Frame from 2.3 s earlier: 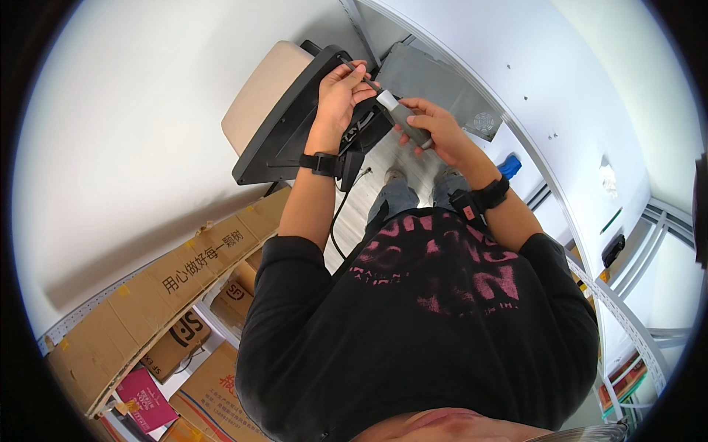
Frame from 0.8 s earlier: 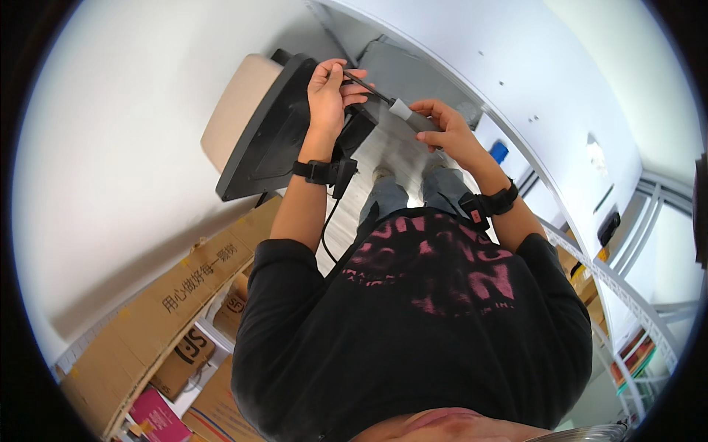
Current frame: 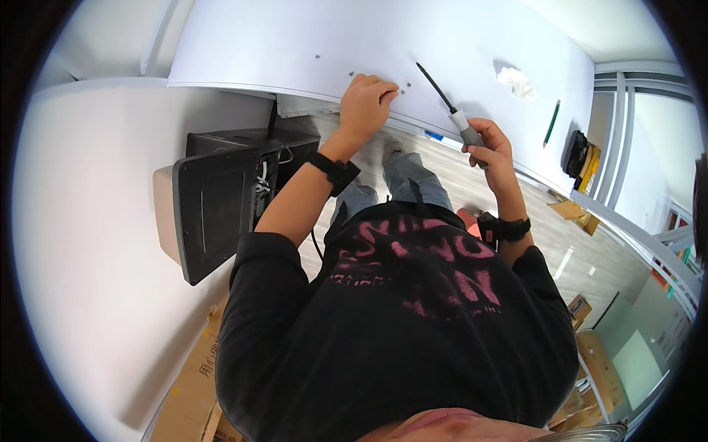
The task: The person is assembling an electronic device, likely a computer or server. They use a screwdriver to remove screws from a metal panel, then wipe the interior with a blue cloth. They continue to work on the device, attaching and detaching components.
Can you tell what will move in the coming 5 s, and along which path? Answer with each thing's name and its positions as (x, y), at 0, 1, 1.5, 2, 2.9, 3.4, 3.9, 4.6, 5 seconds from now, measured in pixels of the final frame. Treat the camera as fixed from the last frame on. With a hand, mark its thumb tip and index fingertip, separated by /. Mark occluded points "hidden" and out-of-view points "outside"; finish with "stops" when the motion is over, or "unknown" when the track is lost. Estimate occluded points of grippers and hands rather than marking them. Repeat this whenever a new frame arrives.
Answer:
gray-handled screwdriver: (460, 120) (247, 213) (237, 272) (236, 275) stops
left hand: (396, 92)/(396, 87) (298, 299)/(297, 295) (207, 270)/(211, 258) (203, 266)/(205, 258) (201, 266)/(204, 261) (201, 266)/(204, 261) (202, 264)/(206, 261) (203, 263)/(211, 265) (204, 263)/(215, 262)
right hand: (472, 149)/(469, 122) (270, 216)/(252, 205) (252, 282)/(241, 270) (248, 287)/(239, 273) (243, 281)/(237, 271) (241, 283)/(235, 273) (242, 288)/(230, 276) (241, 290)/(233, 273) (244, 295)/(235, 278)

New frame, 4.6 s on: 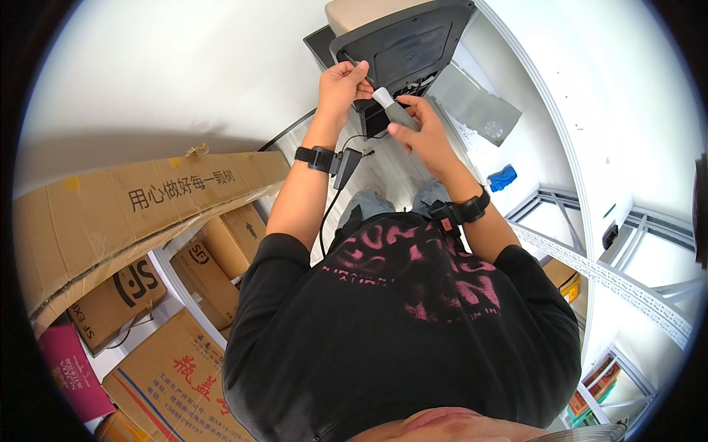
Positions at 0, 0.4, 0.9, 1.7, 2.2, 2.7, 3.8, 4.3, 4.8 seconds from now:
gray-handled screwdriver: (385, 101) (385, 104) (385, 103) (385, 103) (389, 107) (390, 109) (532, 160) (572, 177) (573, 162)
left hand: (364, 63)/(365, 75) (368, 64)/(371, 77) (365, 64)/(373, 74) (368, 66)/(374, 78) (370, 68)/(373, 79) (370, 71)/(374, 75) (522, 101)/(520, 108) (566, 118)/(564, 117) (560, 122)/(562, 118)
right hand: (398, 121)/(398, 102) (393, 129)/(392, 107) (394, 130)/(400, 101) (397, 128)/(401, 105) (398, 132)/(397, 114) (405, 133)/(399, 116) (535, 182)/(534, 169) (575, 196)/(570, 186) (578, 180)/(573, 169)

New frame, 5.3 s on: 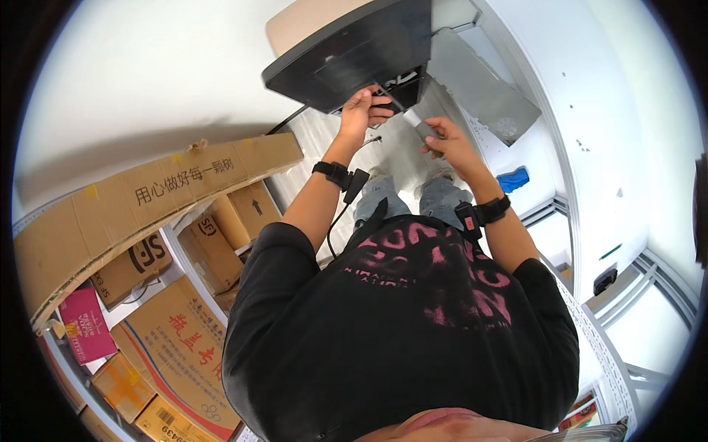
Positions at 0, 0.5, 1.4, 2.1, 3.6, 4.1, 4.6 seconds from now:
gray-handled screwdriver: (413, 118) (350, 137) stops
left hand: (369, 91)/(379, 89) (327, 107)/(333, 104) (323, 104)/(326, 103) stops
right hand: (429, 139)/(425, 124) (359, 154)/(359, 145) (357, 152)/(353, 145) (348, 150)/(352, 138) stops

